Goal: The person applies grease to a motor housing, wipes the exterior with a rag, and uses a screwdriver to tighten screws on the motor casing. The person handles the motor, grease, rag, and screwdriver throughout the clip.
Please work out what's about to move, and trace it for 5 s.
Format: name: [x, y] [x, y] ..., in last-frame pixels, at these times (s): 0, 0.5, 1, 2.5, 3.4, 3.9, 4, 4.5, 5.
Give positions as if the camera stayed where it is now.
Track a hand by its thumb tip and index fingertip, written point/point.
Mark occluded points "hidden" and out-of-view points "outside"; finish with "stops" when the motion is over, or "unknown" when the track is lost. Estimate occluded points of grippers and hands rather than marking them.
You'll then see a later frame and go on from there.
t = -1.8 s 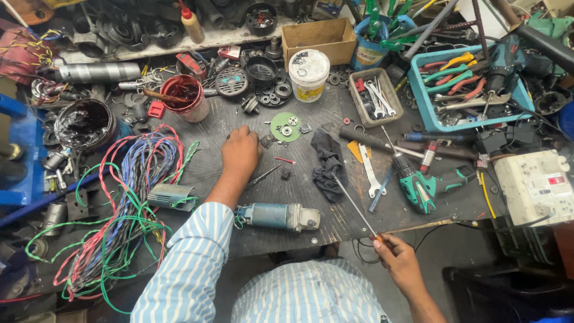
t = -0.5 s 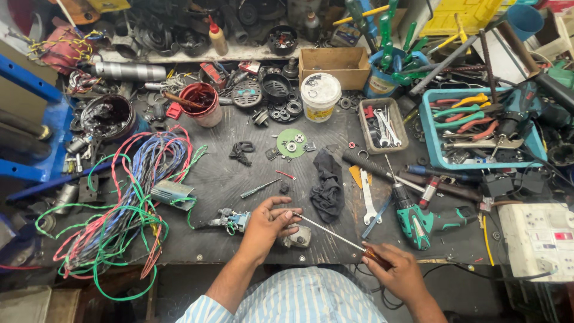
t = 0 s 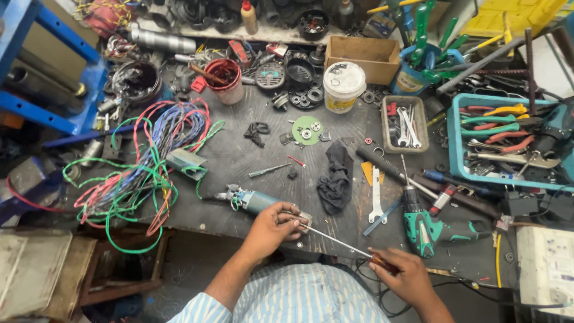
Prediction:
long screwdriver with orange handle: [352, 249] [348, 250] [346, 242] [339, 245] [340, 243] [340, 237] [340, 239] [343, 236] [354, 233]
left hand: [296, 221]/[298, 212] [291, 226]/[294, 223] [290, 221]/[300, 217] [334, 238]/[337, 236] [292, 228]/[280, 225] [287, 229]/[290, 193] [291, 227]/[290, 192] [304, 235]/[299, 192] [305, 226]/[305, 219]
right hand: [373, 266]/[372, 249] [369, 265]/[368, 253] [369, 260]/[369, 247] [360, 277]/[363, 251] [370, 267]/[373, 252] [370, 252]/[369, 239] [363, 252]/[357, 250] [372, 253]/[371, 243] [378, 245]/[387, 231]

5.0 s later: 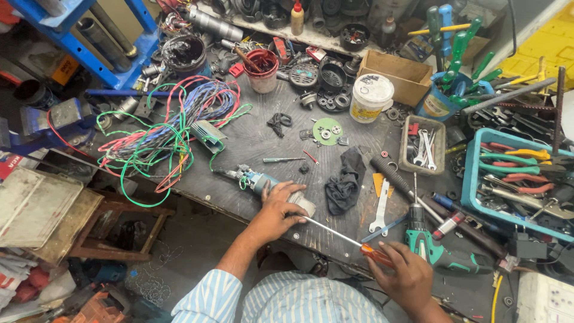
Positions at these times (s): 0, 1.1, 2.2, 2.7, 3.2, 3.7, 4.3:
long screwdriver with orange handle: [350, 240] [342, 250] [336, 247] [336, 247] [335, 244] stops
left hand: [303, 224]/[305, 217] [305, 223]/[304, 220] [306, 232]/[298, 173] [305, 231]/[297, 174] [305, 229]/[296, 172] [308, 219]/[298, 175] [307, 221]/[284, 166]
right hand: [372, 258]/[383, 245] [362, 268]/[360, 266] [361, 261]/[358, 275] [358, 262]/[358, 273] [357, 255]/[356, 254] [357, 260]/[358, 240] [350, 263]/[361, 249]

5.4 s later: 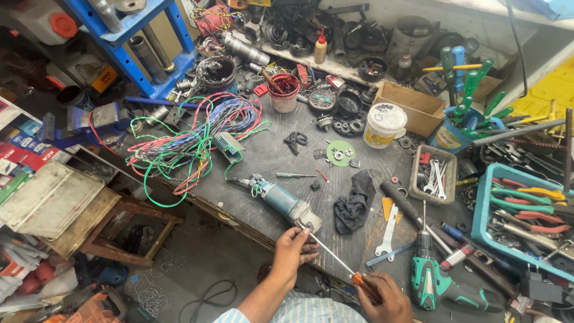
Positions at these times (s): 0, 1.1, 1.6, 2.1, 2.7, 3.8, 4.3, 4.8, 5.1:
long screwdriver with orange handle: [343, 264] [342, 265] [341, 258] [340, 260] [345, 259] [359, 257] [388, 243] [372, 263] [364, 280]
left hand: [306, 230]/[310, 234] [317, 238]/[323, 237] [297, 232]/[285, 218] [292, 232]/[304, 197] [292, 234]/[304, 198] [284, 230]/[304, 191] [289, 233]/[300, 200] [319, 166]/[321, 162] [323, 162]/[320, 159]
right hand: [358, 287]/[365, 275] [360, 275]/[351, 282] [366, 287]/[369, 271] [360, 281]/[363, 267] [367, 281]/[371, 268] [371, 266]/[358, 274] [396, 255]/[376, 254] [375, 281]/[357, 276] [364, 293]/[346, 287]

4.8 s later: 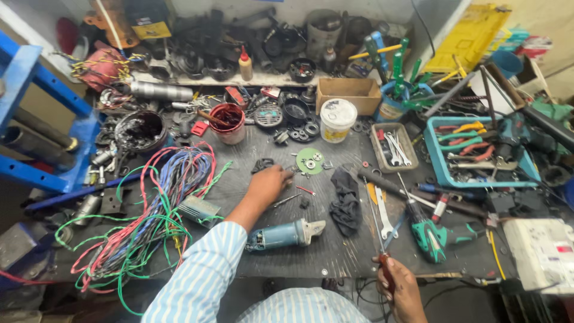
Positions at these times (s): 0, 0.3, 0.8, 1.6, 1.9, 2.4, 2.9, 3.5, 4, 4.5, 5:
long screwdriver with orange handle: [379, 242] [380, 260] [377, 265] [348, 263] [359, 259] [361, 248] [357, 239] [358, 232] [357, 231] [354, 231] [353, 227]
left hand: [295, 180]/[294, 174] [298, 174]/[293, 172] [281, 192]/[277, 183] [284, 245]/[288, 244] [298, 251]/[300, 248] [306, 241]/[308, 238] [301, 237]/[304, 234] [301, 238]/[305, 234] [302, 236]/[308, 231] [315, 234]/[317, 229] [332, 229]/[333, 218]
right hand: [390, 257]/[372, 259] [387, 272]/[368, 273] [381, 269]/[362, 269] [369, 278]/[366, 257] [383, 272]/[376, 250] [383, 261]/[378, 238] [384, 251]/[373, 229] [386, 237]/[390, 223] [385, 236]/[384, 223] [380, 239]/[377, 218] [377, 226]/[372, 222]

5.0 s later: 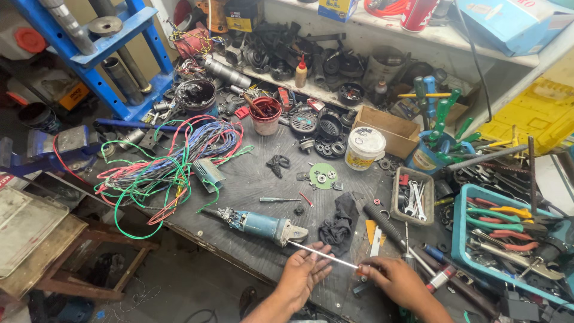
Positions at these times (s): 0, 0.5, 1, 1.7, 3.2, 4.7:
left hand: [316, 251]/[324, 241] [316, 244]/[320, 247] [316, 243]/[320, 247] [312, 241]/[316, 244] [282, 260]/[279, 228] [283, 252]/[284, 215]
right hand: [365, 271]/[362, 266] [382, 276]/[381, 262] [376, 280]/[380, 257] [367, 281]/[370, 264] [365, 279]/[366, 263] [349, 278]/[355, 263]

